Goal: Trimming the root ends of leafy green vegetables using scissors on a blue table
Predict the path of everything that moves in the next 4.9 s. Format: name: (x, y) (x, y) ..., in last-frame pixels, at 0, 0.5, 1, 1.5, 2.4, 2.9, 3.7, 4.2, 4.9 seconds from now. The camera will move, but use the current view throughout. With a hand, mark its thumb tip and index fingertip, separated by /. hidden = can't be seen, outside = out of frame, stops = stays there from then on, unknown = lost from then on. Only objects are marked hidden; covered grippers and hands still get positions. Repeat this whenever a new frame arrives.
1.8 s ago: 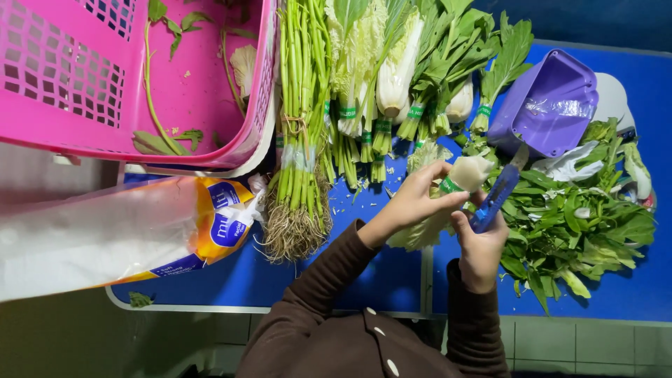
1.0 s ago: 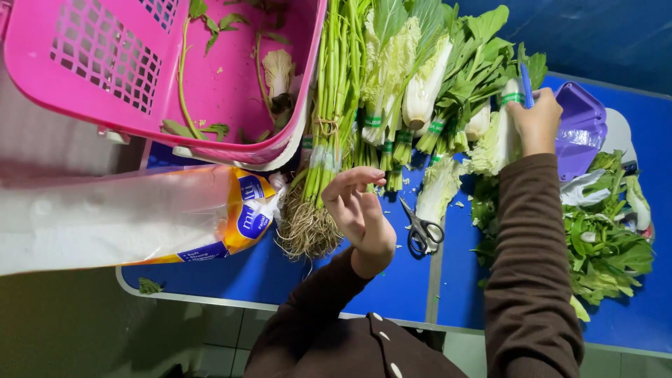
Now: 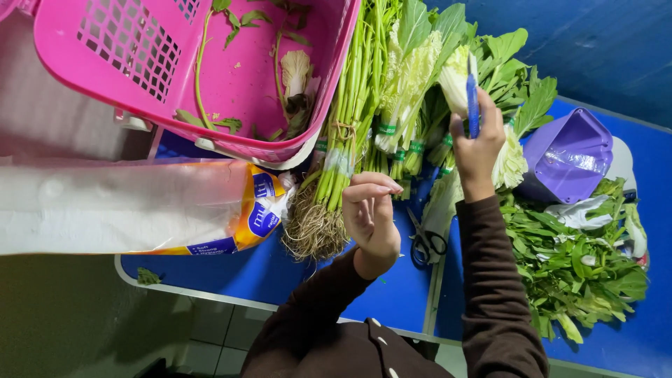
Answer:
unbanded napa cabbage: (458, 82) (524, 18) (496, 249) (441, 229) (401, 248) (397, 261) (393, 260) (398, 253) (401, 245)
blue utility knife: (472, 100) (586, 36) (576, 233) (529, 245) (478, 265) (440, 243) stops
left hand: (386, 191)/(389, 197) (392, 186)/(397, 192) (507, 259)/(511, 207) (492, 266)/(494, 226) (427, 240)/(420, 201) (436, 247)/(432, 233) (429, 256)/(423, 235) (430, 252)/(422, 226) (428, 249)/(421, 222)
right hand: (456, 112)/(477, 88) (566, 46)/(584, 31) (518, 247)/(543, 234) (503, 271)/(532, 243) (478, 277)/(483, 252) (438, 251)/(449, 254) stops

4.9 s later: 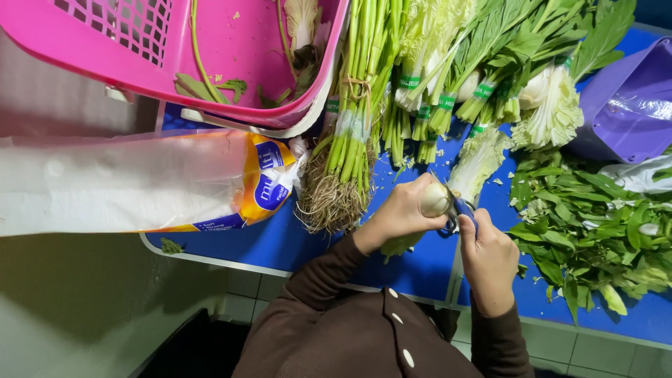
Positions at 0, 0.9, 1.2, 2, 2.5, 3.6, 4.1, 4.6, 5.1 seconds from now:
unbanded napa cabbage: (420, 215) (421, 216) (424, 218) (423, 225) (424, 221) (410, 230) (427, 236) (434, 233) (438, 242)
blue utility knife: (462, 208) (510, 218) (475, 216) (459, 192) (461, 195) (521, 183) (492, 211) (493, 209) (521, 202)
left hand: (449, 221)/(442, 190) (438, 193)/(439, 173) (424, 175)/(443, 160) (445, 197)/(440, 176) (445, 199)/(438, 170) (427, 191)/(453, 177) (433, 200)/(459, 180) (439, 207)/(461, 188) (446, 235)/(471, 220)
right hand: (461, 219)/(474, 230) (528, 217)/(534, 205) (475, 224)/(479, 202) (469, 212)/(471, 196) (468, 215)/(474, 200) (521, 200)/(520, 190) (507, 217)/(499, 201) (508, 222)/(501, 198) (514, 204)/(521, 186)

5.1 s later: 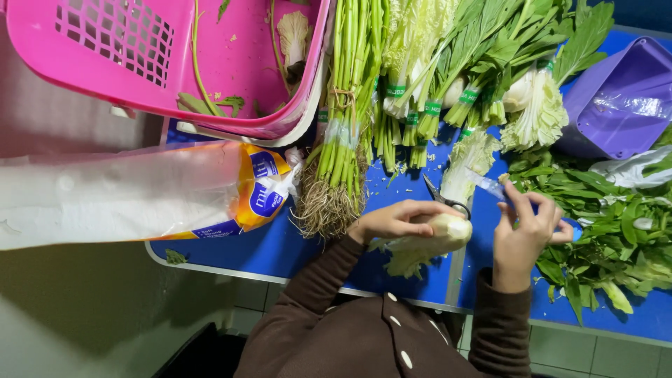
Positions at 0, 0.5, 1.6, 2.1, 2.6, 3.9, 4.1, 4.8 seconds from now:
unbanded napa cabbage: (428, 239) (435, 225) (451, 194) (459, 174) (471, 185) (473, 189) (473, 187) (459, 178)
blue utility knife: (509, 198) (537, 201) (537, 233) (504, 220) (477, 209) (511, 229) (488, 231) (465, 219)
left hand: (434, 232)/(459, 217) (420, 181)/(422, 176) (415, 179)/(410, 156) (422, 191)/(408, 156) (428, 200)/(422, 179) (445, 216)/(446, 193) (453, 216)/(454, 190) (444, 209)/(432, 191)
right hand: (504, 201)/(507, 183) (528, 210)/(553, 197) (539, 228)/(560, 215) (500, 231)/(516, 215) (472, 224)/(491, 201) (477, 235)/(525, 220) (467, 223)/(505, 210) (466, 232)/(481, 203)

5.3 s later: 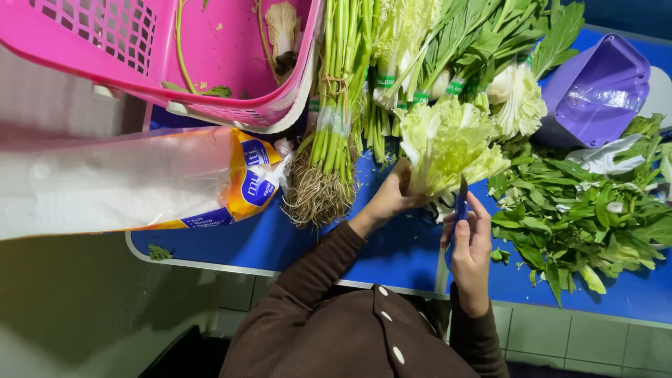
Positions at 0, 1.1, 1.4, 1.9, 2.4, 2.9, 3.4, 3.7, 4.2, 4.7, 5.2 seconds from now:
unbanded napa cabbage: (447, 150) (437, 167) (436, 172) (443, 173) (443, 176) (447, 178) (452, 179) (453, 178) (442, 176) (430, 165) (423, 157)
blue utility knife: (459, 215) (489, 229) (489, 226) (492, 217) (496, 223) (502, 216) (505, 192) (565, 190) (535, 208) (482, 194) (466, 188)
left hand: (434, 197)/(424, 173) (428, 206)/(428, 172) (424, 201)/(427, 172) (424, 204)/(430, 184) (419, 210)/(424, 190) (423, 217)/(426, 200) (425, 221)/(432, 192) (417, 219)/(429, 187) (415, 214)/(425, 183) (416, 194)/(417, 171) (411, 184)/(412, 163)
right hand: (464, 221)/(468, 194) (508, 218)/(496, 177) (510, 211)/(489, 171) (508, 201)/(504, 172) (507, 206)/(498, 167) (510, 200)/(510, 171) (506, 188)/(509, 163) (561, 190)/(578, 171) (532, 205)/(551, 196) (469, 215)/(484, 192) (464, 198)/(477, 175)

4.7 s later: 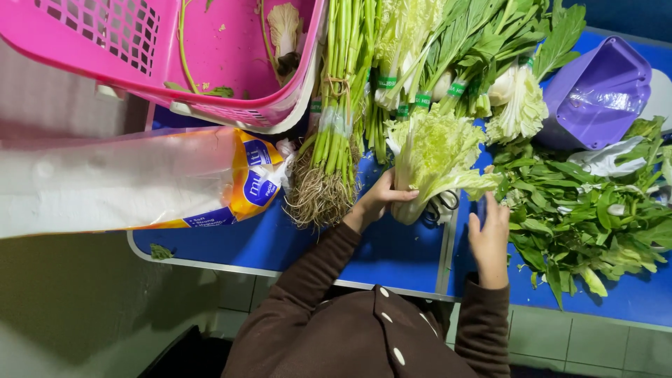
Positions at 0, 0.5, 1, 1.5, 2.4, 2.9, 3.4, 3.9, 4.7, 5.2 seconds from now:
unbanded napa cabbage: (435, 164) (428, 156) (428, 154) (431, 159) (447, 180) (443, 184) (440, 190) (440, 189) (438, 186) (440, 179)
blue utility knife: (486, 194) (464, 189) (487, 236) stops
black-handled scissors: (439, 204) (439, 204) (431, 200) (528, 228) (510, 240) (509, 242) (515, 226) (515, 218) (500, 233) (497, 239)
left hand: (421, 193)/(421, 171) (416, 183)/(416, 163) (415, 187)/(414, 165) (414, 202)/(418, 168) (411, 223)/(409, 202) (407, 220)/(418, 198) (406, 220)/(410, 206) (407, 219)/(405, 204) (406, 216)/(410, 200) (408, 215)/(415, 196)
right hand: (473, 215)/(488, 192) (468, 198)/(481, 175) (434, 209)/(439, 187) (519, 229)/(547, 214) (479, 240)/(492, 204) (489, 239)/(488, 210) (497, 230)/(500, 200) (505, 222)/(498, 195) (483, 234)/(483, 203) (467, 234)/(484, 202)

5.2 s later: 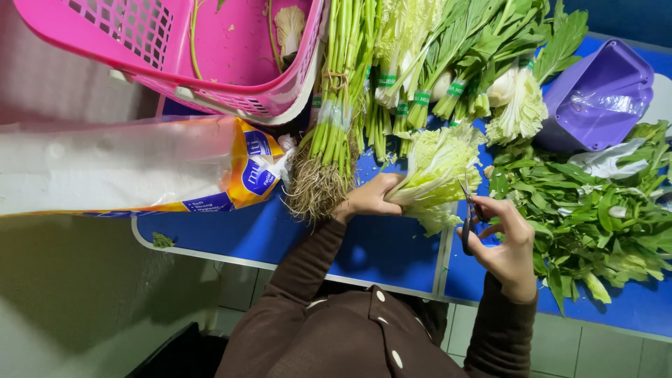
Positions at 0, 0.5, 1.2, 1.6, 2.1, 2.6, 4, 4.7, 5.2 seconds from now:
unbanded napa cabbage: (436, 176) (434, 170) (432, 170) (435, 172) (434, 168) (436, 184) (431, 152) stops
black-handled scissors: (469, 213) (460, 228) (454, 224) (451, 220) (485, 220) (470, 202) (460, 201) (432, 210) (442, 200)
left hand: (403, 211)/(410, 192) (403, 210)/(406, 189) (400, 209)/(400, 189) (398, 211)/(404, 187) (397, 209)/(404, 185) (400, 220)/(414, 193) (397, 189)/(404, 162) (401, 181)/(411, 153) (395, 180)/(407, 152)
right hand: (458, 227)/(474, 195) (456, 246)/(455, 212) (453, 243)/(451, 213) (441, 231)/(448, 207) (471, 222)/(498, 199) (453, 207)/(472, 188) (457, 219)/(472, 190) (423, 208)/(437, 197) (433, 204)/(446, 190)

